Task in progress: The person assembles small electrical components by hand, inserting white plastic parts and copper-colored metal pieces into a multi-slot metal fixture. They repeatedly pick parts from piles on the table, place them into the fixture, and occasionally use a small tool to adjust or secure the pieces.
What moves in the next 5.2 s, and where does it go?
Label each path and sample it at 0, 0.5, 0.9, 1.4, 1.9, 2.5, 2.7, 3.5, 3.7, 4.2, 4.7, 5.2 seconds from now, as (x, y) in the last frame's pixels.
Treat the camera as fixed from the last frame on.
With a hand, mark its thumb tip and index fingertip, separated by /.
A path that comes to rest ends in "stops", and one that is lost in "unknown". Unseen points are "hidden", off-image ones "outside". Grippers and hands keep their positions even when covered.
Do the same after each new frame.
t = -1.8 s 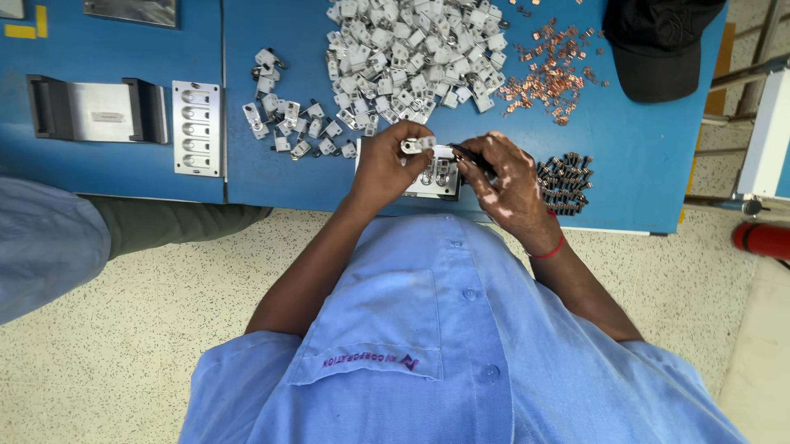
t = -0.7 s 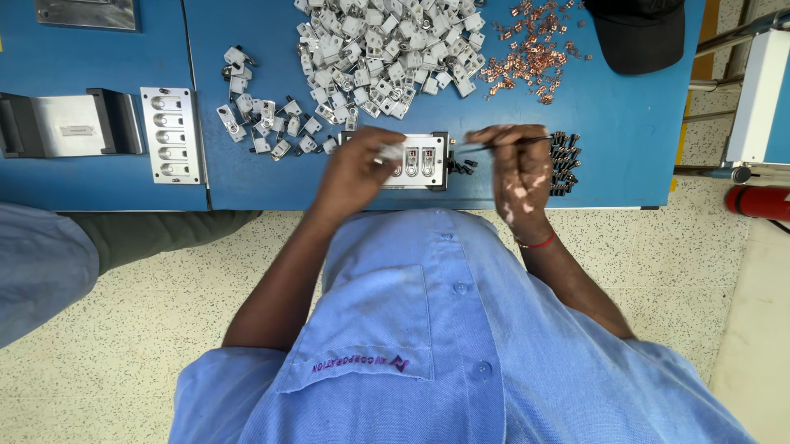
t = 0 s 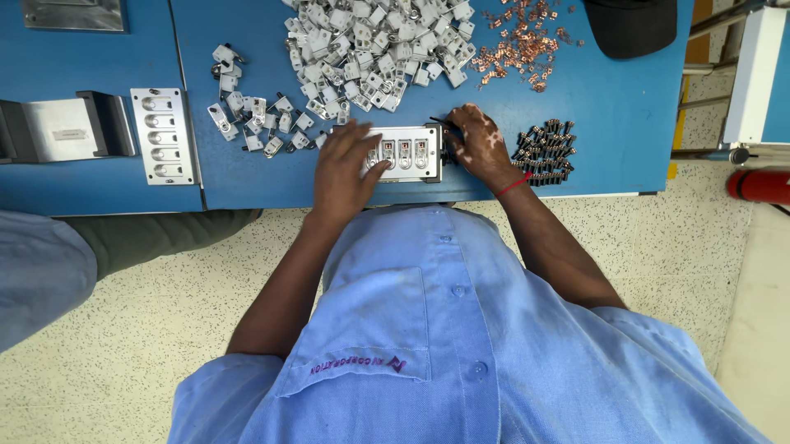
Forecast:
black tweezers: (449, 128) (547, 123) (538, 133) (479, 159) (456, 216) (399, 151) (364, 172) (285, 186) (317, 171) (371, 144) (528, 68) (531, 88)
white plastic part: hidden hidden hidden hidden hidden (388, 153) (366, 161) (319, 185) (326, 177) (372, 150) (453, 92) (468, 105)
small black pin with spring: hidden hidden (504, 131) (451, 160) (420, 162) (377, 164) hidden hidden hidden hidden hidden hidden
left hand: (390, 164)/(382, 141) (474, 147)/(474, 144) (496, 137)/(498, 125) (445, 165)/(443, 162) (359, 85)/(337, 71) (387, 170)/(378, 154) (370, 183)/(364, 167) (311, 214)/(308, 193) (315, 207)/(313, 185) (359, 170)/(359, 149) (444, 112)/(445, 91) (464, 116)/(466, 96)
right hand: (449, 133)/(453, 121) (523, 131)/(532, 128) (513, 143)/(519, 132) (458, 171)/(463, 148) (440, 232)/(434, 224) (382, 168)/(381, 153) (347, 181)/(343, 165) (300, 204)/(296, 196) (312, 178)/(321, 177) (371, 152)/(373, 143) (523, 80)/(524, 74) (529, 94)/(528, 85)

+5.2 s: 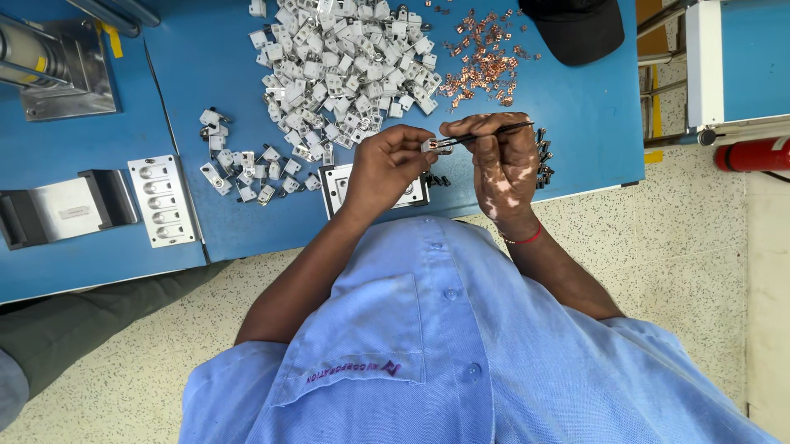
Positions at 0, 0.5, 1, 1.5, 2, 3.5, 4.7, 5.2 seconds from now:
black tweezers: (484, 133) (457, 137) (447, 136) (442, 131) (437, 145) (488, 140) (491, 160) (411, 176)
five-slot metal fixture plate: (374, 189) (374, 189) (374, 189) (374, 189) (252, 201) outside hidden hidden
five-slot metal fixture plate: (162, 201) (162, 201) (162, 201) (162, 201) (162, 201) (109, 201) (338, 196) (346, 203)
white plastic part: (353, 193) (353, 193) (353, 193) (353, 193) (237, 199) hidden hidden hidden
white plastic part: (436, 146) (351, 160) (330, 185) (324, 184) (225, 194) hidden hidden hidden
left hand: (432, 158)/(432, 139) (357, 169)/(349, 154) (330, 194)/(325, 173) (346, 216)/(344, 209) (247, 215)/(252, 205) (111, 194)/(85, 181) (312, 217)/(329, 219) (274, 206)/(273, 184)
right hand: (483, 139)/(481, 130) (453, 140)/(451, 134) (441, 138)/(436, 142) (436, 138)/(433, 140) (428, 151)/(427, 153) (481, 146)/(475, 145) (483, 163)/(479, 161) (409, 184)/(407, 185)

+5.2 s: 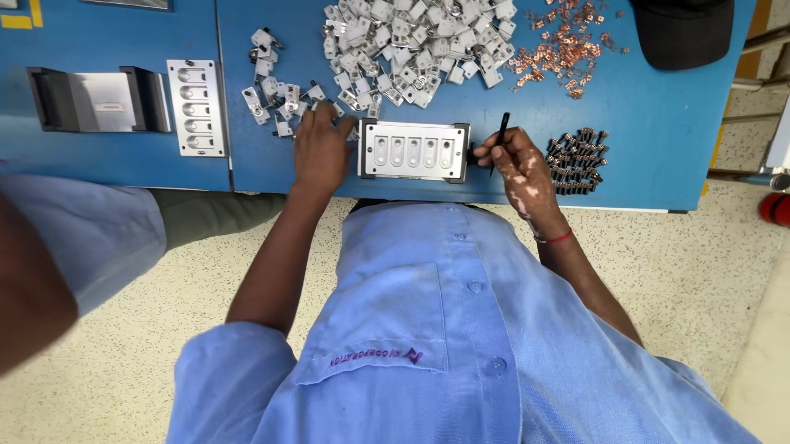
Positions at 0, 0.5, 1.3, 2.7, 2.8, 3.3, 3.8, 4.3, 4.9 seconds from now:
black tweezers: (500, 141) (477, 160) (479, 145) (479, 149) (479, 149) (482, 147) (501, 171) (435, 184) (448, 154)
white plastic part: hidden hidden hidden (441, 152) (443, 152) (444, 168) stops
white plastic part: hidden hidden hidden (329, 143) (329, 143) (329, 143) (346, 165) (409, 189) (420, 174)
left hand: (347, 146)/(352, 123) (461, 169)/(459, 150) (354, 154)/(359, 127) (444, 164)/(438, 142) (446, 163)/(442, 142) (425, 156)/(422, 132) (361, 169)/(355, 148) (421, 188)/(423, 167) (318, 140)/(309, 124)
right hand: (496, 148)/(493, 149) (459, 174)/(464, 141) (463, 159)/(476, 136) (462, 162)/(469, 139) (462, 162)/(469, 140) (466, 153)/(470, 133) (483, 174)/(489, 158) (420, 199)/(420, 169) (427, 168)/(435, 146)

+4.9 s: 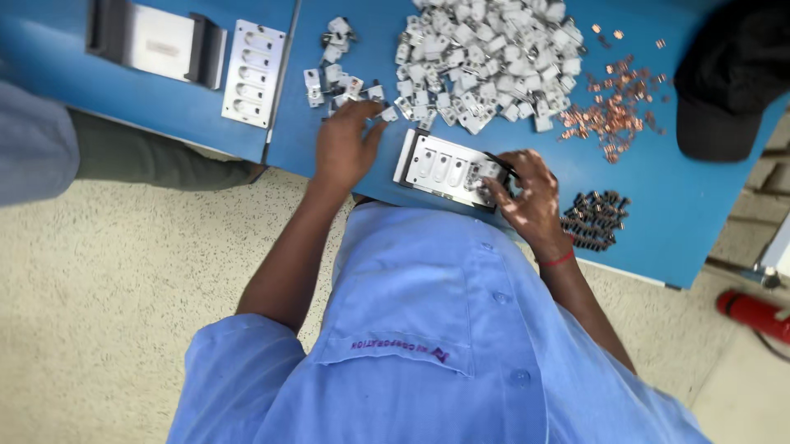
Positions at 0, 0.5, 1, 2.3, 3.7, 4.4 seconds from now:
black tweezers: (504, 166) (472, 170) (496, 162) (525, 166) (422, 172) (542, 159)
five-slot metal fixture plate: (454, 171) (454, 171) (454, 171) (454, 171) (454, 171) (382, 154)
white plastic part: (505, 181) (505, 181) (505, 181) (505, 181) hidden (418, 167)
white plastic part: (487, 181) (487, 181) (487, 181) (487, 181) hidden (401, 160)
white plastic part: (475, 178) (468, 177) (466, 178) (466, 178) hidden (385, 151)
white plastic part: hidden hidden (421, 133) (455, 173) hidden (367, 145)
white plastic part: hidden hidden hidden hidden (419, 177) (355, 131)
left hand: (380, 125)/(377, 107) (392, 134)/(396, 105) (423, 147)/(423, 122) (385, 118)/(388, 112) (427, 218)/(425, 213) (358, 167)/(361, 154)
right hand: (480, 175)/(494, 156) (465, 185)/(475, 166) (485, 167)/(490, 156) (515, 170)/(520, 160) (412, 188)/(420, 162) (525, 169)/(534, 165)

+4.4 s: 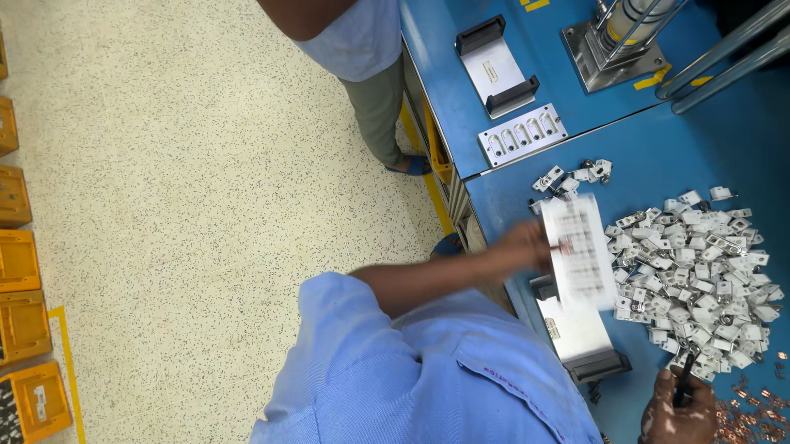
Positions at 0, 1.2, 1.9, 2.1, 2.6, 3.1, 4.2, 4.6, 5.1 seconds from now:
black tweezers: (684, 379) (677, 366) (674, 366) (669, 364) hidden hidden (647, 272) (626, 322) (616, 324)
five-slot metal fixture plate: (579, 253) (517, 50) stops
five-slot metal fixture plate: (522, 134) (527, 140) (522, 134) (519, 161) (573, 287) (589, 303) (601, 328) stops
white plastic part: (586, 285) (527, 73) stops
white plastic part: (583, 269) (523, 61) stops
white plastic part: (579, 253) (519, 49) stops
white plastic part: (575, 237) (515, 35) stops
white plastic part: (571, 221) (510, 22) stops
white plastic part: hidden hidden hidden hidden hidden hidden (570, 275) (567, 295) (571, 294)
left hand: (562, 243)/(566, 238) (522, 178)/(507, 142) (525, 161)/(512, 116) (530, 163)/(516, 135) (571, 266)/(574, 275) (565, 297)/(561, 310) (593, 286)/(605, 272) (591, 311)/(610, 299) (580, 242)/(597, 225)
right hand: (663, 370)/(670, 375) (655, 364)/(658, 365) (654, 363)/(657, 361) (651, 349)/(655, 343) (569, 326)/(630, 308) (585, 336)/(637, 321) (632, 272)/(658, 258) (611, 329)/(631, 317) (598, 323)/(626, 307)

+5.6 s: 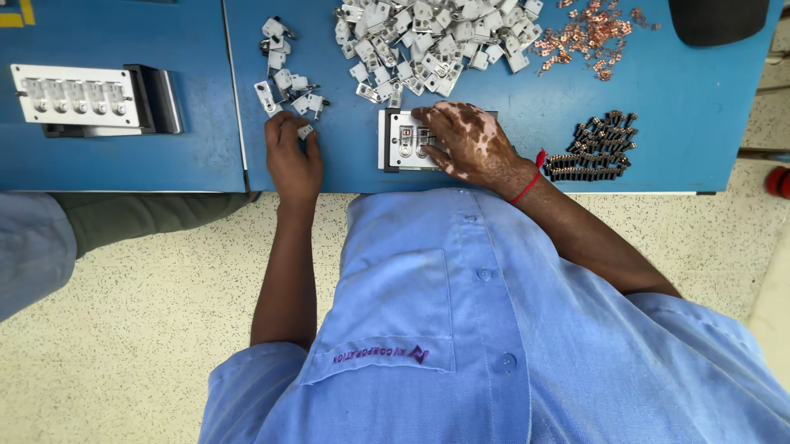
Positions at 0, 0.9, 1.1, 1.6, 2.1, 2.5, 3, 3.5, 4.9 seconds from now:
black tweezers: (448, 133) (474, 131) (459, 131) (470, 134) (462, 126) (501, 120) (506, 125) (480, 127) (508, 134)
white plastic part: (305, 131) (468, 131) (452, 132) (453, 133) (453, 133) (453, 133) (453, 133) (453, 133) hidden
white plastic part: hidden hidden hidden (330, 100) (427, 118) (462, 107) (487, 127) (470, 133) (472, 130)
white plastic part: hidden hidden hidden hidden (318, 97) (318, 97) (318, 97) (318, 97) (495, 134)
left hand: (313, 132)/(305, 121) (387, 101)/(385, 81) (347, 109)/(344, 81) (334, 110)/(341, 86) (416, 126)/(418, 96) (449, 124)/(456, 92) (454, 143)/(463, 109) (321, 108)/(307, 76) (476, 144)/(469, 121)
right hand: (425, 149)/(420, 112) (466, 141)/(480, 128) (454, 137)/(473, 126) (456, 135)/(466, 117) (451, 141)/(464, 115) (472, 139)/(486, 105) (471, 139)/(484, 109) (467, 144)/(478, 118) (484, 141)/(494, 126)

